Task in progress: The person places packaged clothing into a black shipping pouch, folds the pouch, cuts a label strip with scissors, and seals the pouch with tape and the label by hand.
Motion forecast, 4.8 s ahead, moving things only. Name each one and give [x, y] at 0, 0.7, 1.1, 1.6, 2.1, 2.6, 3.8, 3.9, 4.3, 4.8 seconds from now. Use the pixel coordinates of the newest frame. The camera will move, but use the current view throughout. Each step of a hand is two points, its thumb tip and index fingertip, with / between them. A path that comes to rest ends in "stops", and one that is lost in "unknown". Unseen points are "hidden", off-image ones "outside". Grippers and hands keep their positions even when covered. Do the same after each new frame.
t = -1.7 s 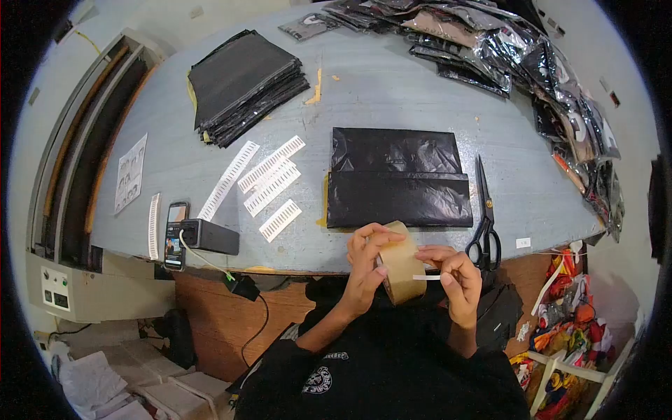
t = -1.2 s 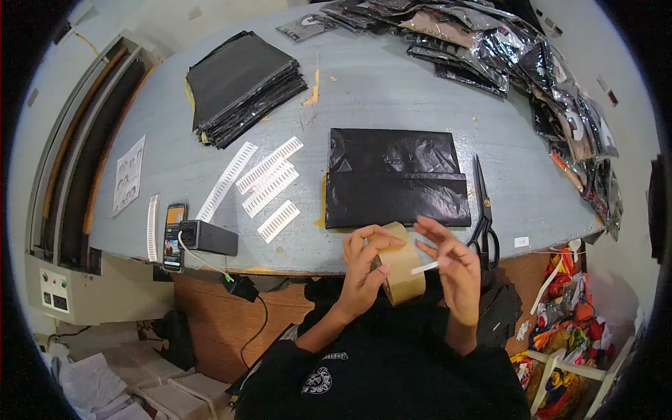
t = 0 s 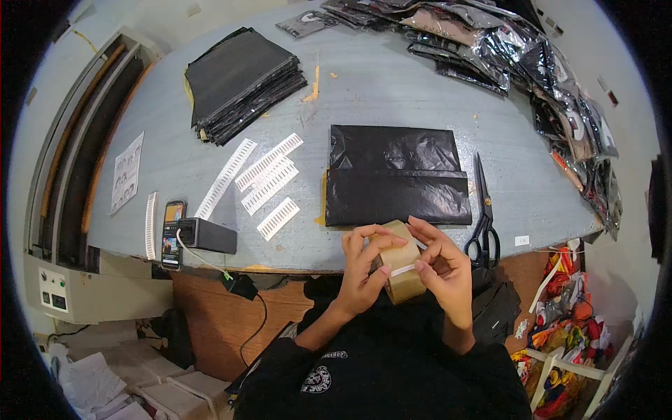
roll of clear tan packing tape: [401, 261] [400, 260] [398, 254] [409, 254] [409, 252] [385, 255] [369, 260] [369, 260] [372, 260] [376, 256]
small white label strip: [403, 270] [400, 271] [396, 253] [402, 245] [382, 247] [358, 262] [362, 265] [362, 266] [362, 269] [359, 271]
large black scissors: [485, 216] [485, 216] [485, 216] [485, 216] [487, 217] [499, 246] [434, 322] [433, 324] [429, 333] [430, 321]
left hand: [391, 269]/[397, 242] [391, 269]/[398, 241] [381, 259]/[387, 236] [393, 254]/[392, 246] [376, 252]/[371, 251] [353, 267]/[351, 271] [364, 275]/[365, 277] [363, 274]/[365, 277] [361, 276]/[364, 279] [358, 277]/[362, 280]
right hand: [415, 265]/[419, 265] [415, 263]/[427, 254] [393, 292]/[421, 240] [409, 285]/[420, 237] [482, 255]/[494, 240] [491, 269]/[496, 269] [475, 373]/[462, 352] [477, 374]/[460, 353] [472, 385]/[455, 365] [464, 373]/[451, 355]

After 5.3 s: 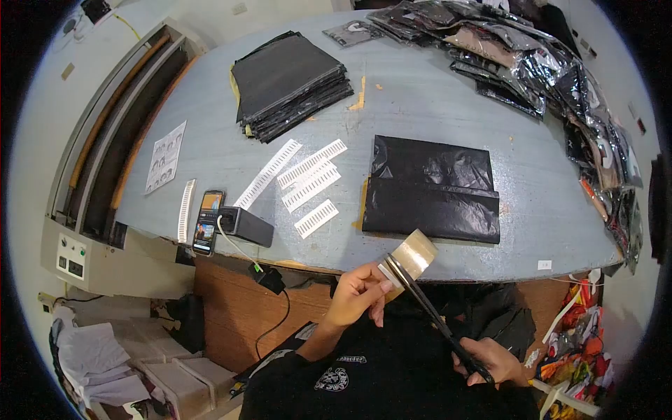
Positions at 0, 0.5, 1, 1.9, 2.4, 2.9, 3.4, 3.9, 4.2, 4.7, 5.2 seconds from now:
roll of clear tan packing tape: [411, 258] [409, 259] [412, 258] [450, 282] [520, 265] [553, 238] stops
small white label strip: [388, 275] [386, 276] [383, 295] [466, 260] [497, 243] [508, 230] [461, 228] [462, 227] [488, 192] [516, 148] [506, 147]
large black scissors: [442, 325] [438, 323] [433, 321] [552, 256] [567, 247] [551, 263] stops
left hand: [387, 281]/[387, 286] [384, 282]/[383, 287] [383, 303]/[385, 301] [400, 272]/[419, 246] [500, 246]/[509, 234] [509, 235]/[502, 199] [464, 229]/[468, 194] [428, 192]/[445, 194] [398, 184]/[397, 168] [386, 180]/[379, 179] [385, 171]/[376, 173]
right hand: [460, 387]/[458, 362] [455, 385]/[459, 364] [444, 382]/[449, 352] [541, 282]/[551, 281] [534, 282]/[558, 262] [539, 253]/[549, 246] [474, 257]/[487, 246] [473, 235]/[476, 231] [493, 194]/[506, 170] [489, 191]/[508, 159] [490, 190]/[510, 159]

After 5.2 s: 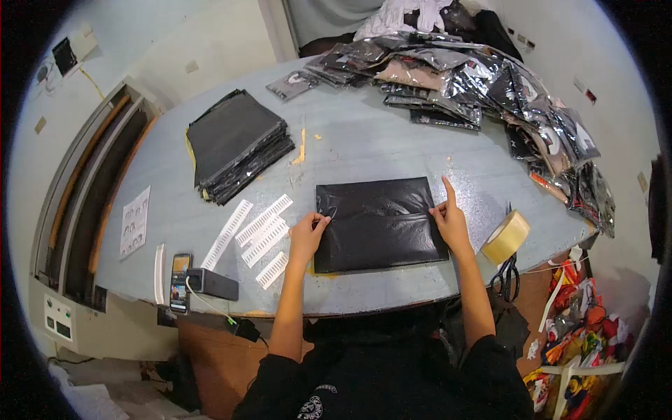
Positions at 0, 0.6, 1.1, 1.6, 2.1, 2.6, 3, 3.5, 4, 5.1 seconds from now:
small white label strip: [440, 169] [433, 174] [431, 173] [431, 171] [382, 213] [425, 203] [427, 204] [421, 208] [415, 213] hidden
left hand: [327, 218]/[321, 220] [327, 220]/[320, 218] [398, 247]/[396, 233] [394, 247]/[386, 225] [389, 251]/[382, 226] [379, 248]/[364, 222] [347, 244]/[330, 222] [396, 249]/[389, 230] [393, 246]/[386, 226] [393, 245]/[386, 225]
right hand: [432, 212]/[445, 179] [433, 213]/[437, 184] [434, 212]/[436, 184] [436, 212]/[438, 183] [384, 254]/[389, 221] [408, 247]/[425, 212] [410, 250]/[432, 212] unknown

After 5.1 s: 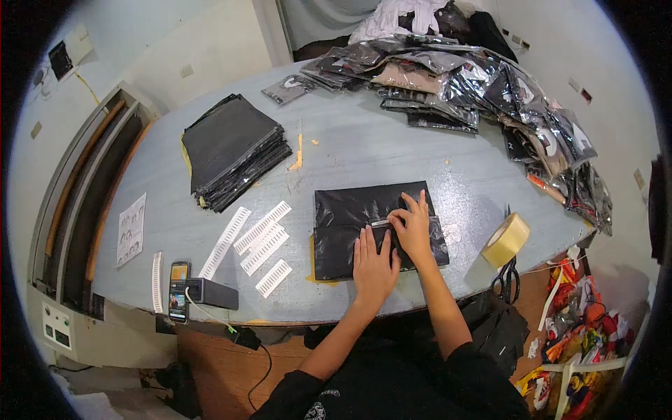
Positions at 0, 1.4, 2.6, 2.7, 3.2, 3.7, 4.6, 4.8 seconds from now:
left hand: [393, 251]/[386, 231] [392, 251]/[381, 230] [380, 246]/[373, 222] [380, 246]/[373, 221] [381, 246]/[373, 220] [339, 236]/[321, 220] [322, 198]/[338, 184] [317, 200]/[333, 185]

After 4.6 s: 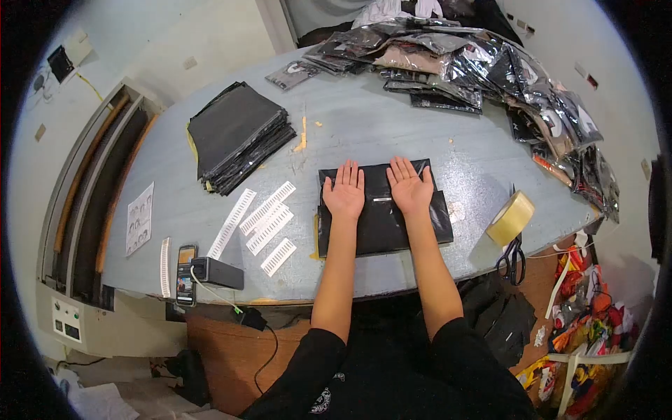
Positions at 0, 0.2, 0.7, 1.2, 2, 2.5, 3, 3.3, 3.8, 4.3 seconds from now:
left hand: [326, 176]/[342, 163] [321, 179]/[336, 164] [333, 169]/[333, 158] [372, 180]/[365, 165] [357, 182]/[349, 167] [333, 171]/[317, 156] [377, 182]/[371, 166] [374, 184]/[360, 166] [363, 184]/[349, 167] [348, 177]/[336, 169]
right hand: [428, 164]/[402, 157] [433, 167]/[409, 157] [417, 161]/[414, 153] [386, 180]/[391, 163] [403, 177]/[410, 160] [424, 164]/[435, 148] [381, 182]/[380, 166] [385, 181]/[392, 162] unknown

